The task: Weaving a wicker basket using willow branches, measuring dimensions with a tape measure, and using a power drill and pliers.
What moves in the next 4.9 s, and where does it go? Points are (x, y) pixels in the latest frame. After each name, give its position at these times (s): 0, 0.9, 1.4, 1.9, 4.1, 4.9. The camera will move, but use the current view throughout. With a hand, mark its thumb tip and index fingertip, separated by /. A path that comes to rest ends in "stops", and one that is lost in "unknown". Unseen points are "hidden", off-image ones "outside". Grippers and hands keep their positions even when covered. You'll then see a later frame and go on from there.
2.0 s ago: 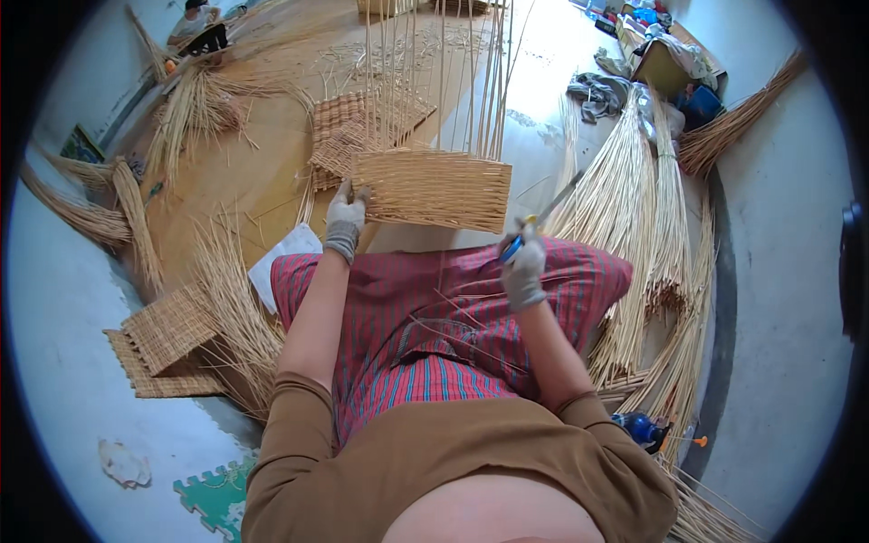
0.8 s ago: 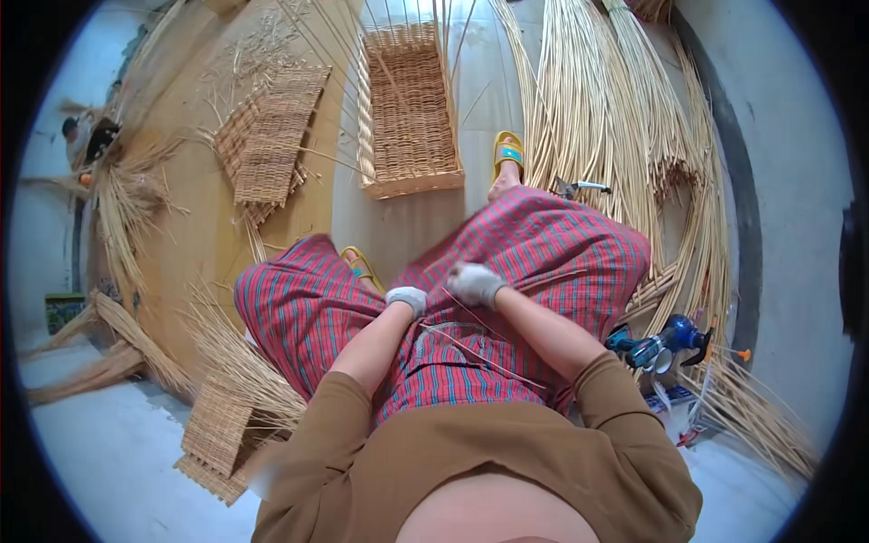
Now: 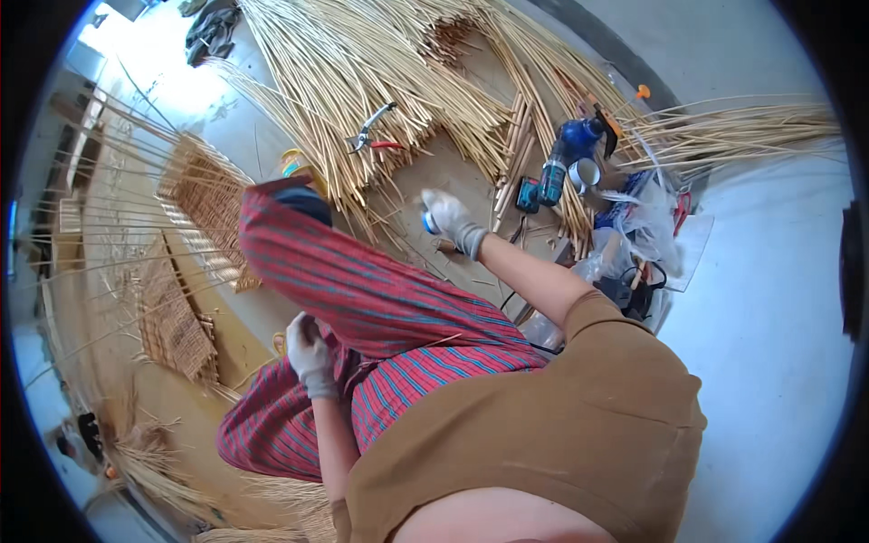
blue tape measure: (430, 221) (466, 287) (466, 287) (466, 287) hidden hidden
left hand: (315, 325)/(312, 312) (387, 315)/(401, 320) (377, 330)/(393, 333) (382, 344)/(398, 344) (124, 369)/(123, 361) (292, 329)/(284, 312)
right hand: (421, 205)/(419, 209) (507, 175)/(515, 160) (405, 225)/(406, 218) (407, 229)/(411, 227) (408, 237)/(398, 235) (541, 182)/(549, 179)

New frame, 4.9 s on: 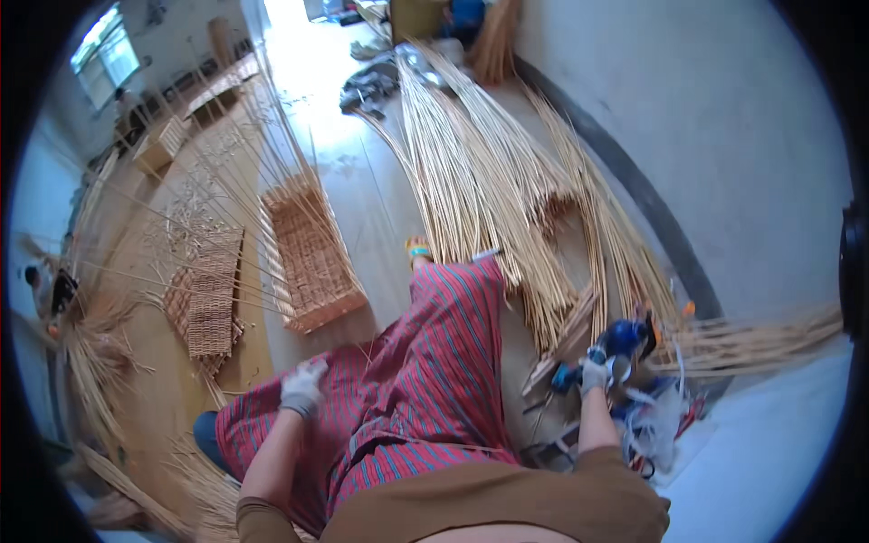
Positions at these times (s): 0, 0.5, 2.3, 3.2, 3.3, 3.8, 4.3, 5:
rectangular wicker basket: (310, 254) (310, 254) (310, 254) (316, 277) (328, 287) (336, 301) stops
blue and black cordless drill: (576, 375) (594, 279) (399, 390) (391, 299) (395, 297) (392, 322) stops
left hand: (321, 385)/(322, 368) (352, 451)/(353, 443) (384, 380)/(406, 351) (366, 313)/(364, 301) (369, 322)/(368, 316) (372, 338)/(370, 337) stops
right hand: (582, 358)/(590, 357) (620, 284)/(626, 252) (447, 427)/(433, 358) (400, 317)/(408, 323) (404, 319)/(411, 322) (410, 337)/(405, 330) stops

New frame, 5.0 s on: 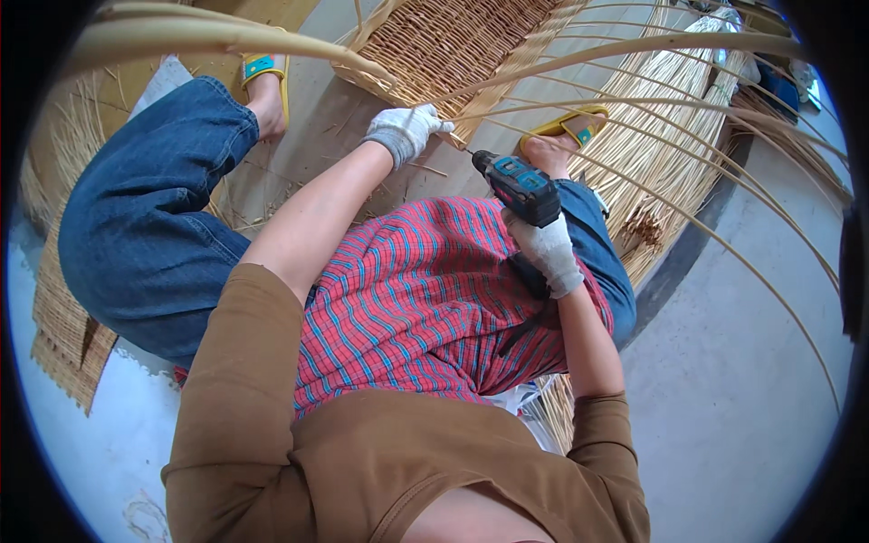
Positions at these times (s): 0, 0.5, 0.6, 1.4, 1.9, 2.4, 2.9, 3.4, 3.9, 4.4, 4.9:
rectangular wicker basket: (455, 49) (454, 52) (453, 52) (461, 40) (495, 6) outside (530, 5) (520, 41) (506, 51) (509, 53) (514, 53)
blue and black cordless drill: (521, 191) (521, 193) (518, 194) (515, 177) (595, 233) (589, 181) (633, 151) (550, 179) (526, 171) (530, 164) (534, 159)
left hand: (452, 128)/(433, 127) (452, 130)/(439, 126) (455, 134)/(442, 126) (449, 131)/(444, 126) (497, 90)/(520, 86) outside (467, 30)/(451, 20) (467, 99)/(447, 90) (471, 115)/(451, 107) (474, 114)/(450, 105) (482, 114)/(457, 104)
right hand: (507, 212)/(507, 201) (504, 213)/(505, 201) (505, 211)/(506, 199) (502, 206)/(506, 200) (562, 241)/(563, 230) (548, 212)/(560, 161) (584, 157)/(583, 164) (522, 201)/(525, 185) (506, 194)/(507, 179) (510, 189)/(511, 176) (512, 182)/(513, 169)

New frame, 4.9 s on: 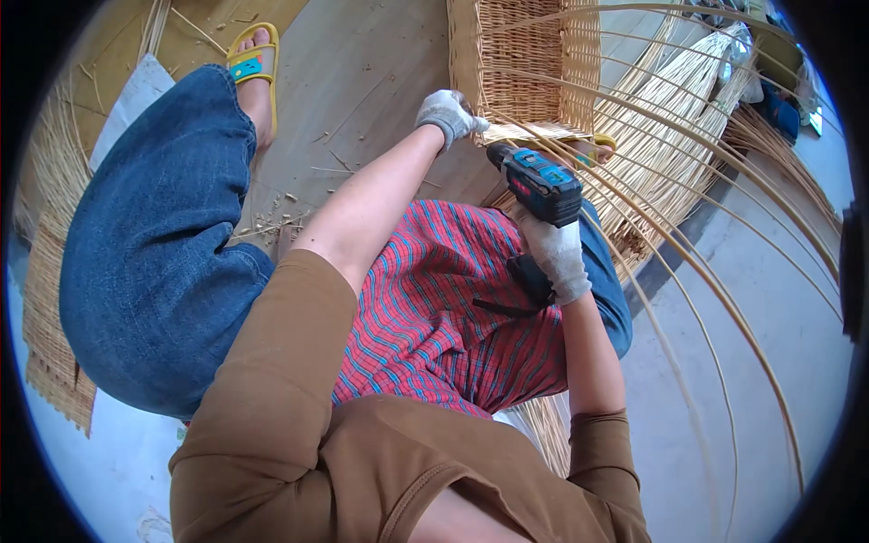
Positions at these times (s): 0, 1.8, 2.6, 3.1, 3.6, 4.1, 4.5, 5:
rectangular wicker basket: (523, 65) outside (530, 17) (502, 38) (509, 44) stops
blue and black cordless drill: (539, 185) (606, 255) (562, 233) (538, 223) (529, 223) (528, 207) (526, 197) (528, 194)
left hand: (487, 128)/(461, 114) (334, 29)/(336, 24) (451, 80)/(446, 88) (444, 126)/(421, 108) (458, 127)/(447, 90) (466, 124)/(455, 113) stops
right hand: (517, 206)/(517, 192) (572, 274)/(567, 265) (526, 252)/(532, 244) (506, 250)/(508, 237) (497, 247)/(505, 228) (498, 229)/(504, 216) (500, 219)/(501, 218) (501, 216)/(500, 220)

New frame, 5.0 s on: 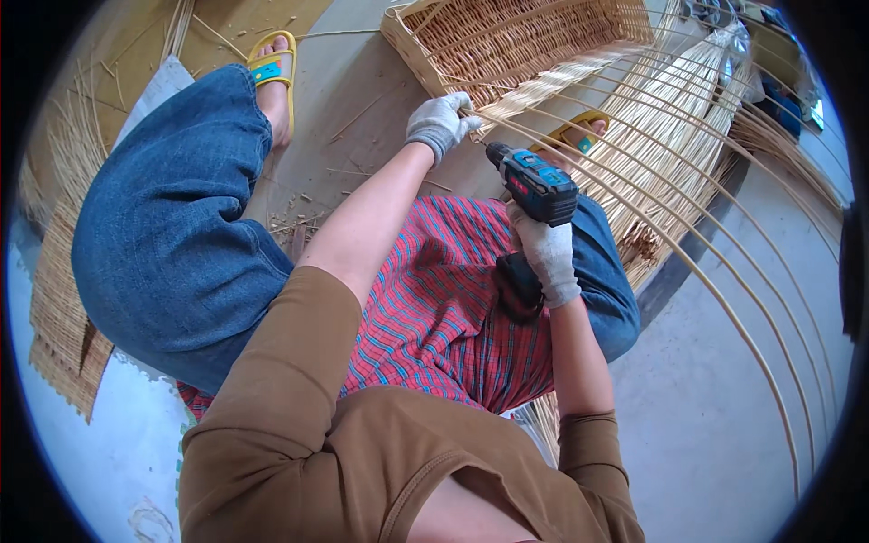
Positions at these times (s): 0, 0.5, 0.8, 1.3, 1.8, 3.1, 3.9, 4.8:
rectangular wicker basket: (513, 49) (519, 55) (517, 58) (526, 59) (557, 39) (530, 73) (525, 82) (529, 70)
blue and black cordless drill: (536, 186) (530, 184) (529, 182) (527, 181) (616, 225) (526, 215) (510, 184) (492, 163)
left hand: (478, 124)/(466, 112) (483, 128)/(472, 117) (487, 129)/(476, 119) (492, 128)/(480, 117) (524, 143)/(524, 105) (457, 131)/(442, 118) (462, 135)/(447, 124) (470, 138)/(455, 127)
right hand: (510, 209)/(510, 213) (509, 206)/(513, 196) (511, 209)/(510, 208) (515, 199)/(517, 194) (576, 236)/(567, 233) (490, 232)/(498, 206) (495, 225)/(522, 175) (496, 204)/(500, 209)

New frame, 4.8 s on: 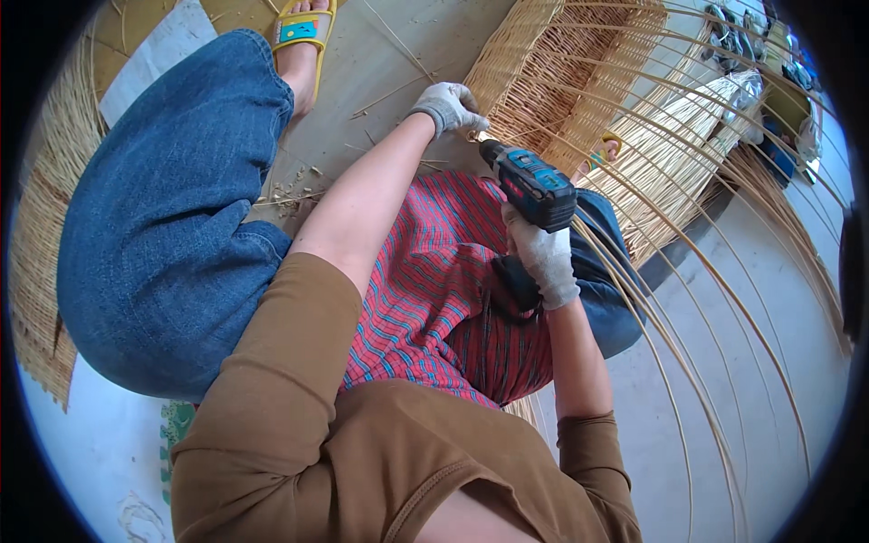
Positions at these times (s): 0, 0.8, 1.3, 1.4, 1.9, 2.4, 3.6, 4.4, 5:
rectangular wicker basket: (563, 79) (569, 83) (582, 54) stops
blue and black cordless drill: (532, 187) (541, 201) (561, 422) (570, 469) (559, 456) (508, 355) (534, 412) hidden hidden
left hand: (485, 128)/(471, 113) (485, 123)/(472, 108) (408, 161)/(398, 139) (411, 169)/(401, 155) (538, 395)/(517, 358) (497, 377)/(496, 358) (500, 395)/(509, 376) (304, 233)/(319, 183) (351, 383)/(401, 320)
right hand: (507, 204)/(509, 209) (506, 199)/(507, 207) (509, 390)/(523, 356) (520, 411)/(540, 389) (523, 391)/(544, 354) (493, 306)/(484, 305) (545, 305)/(554, 304) unknown

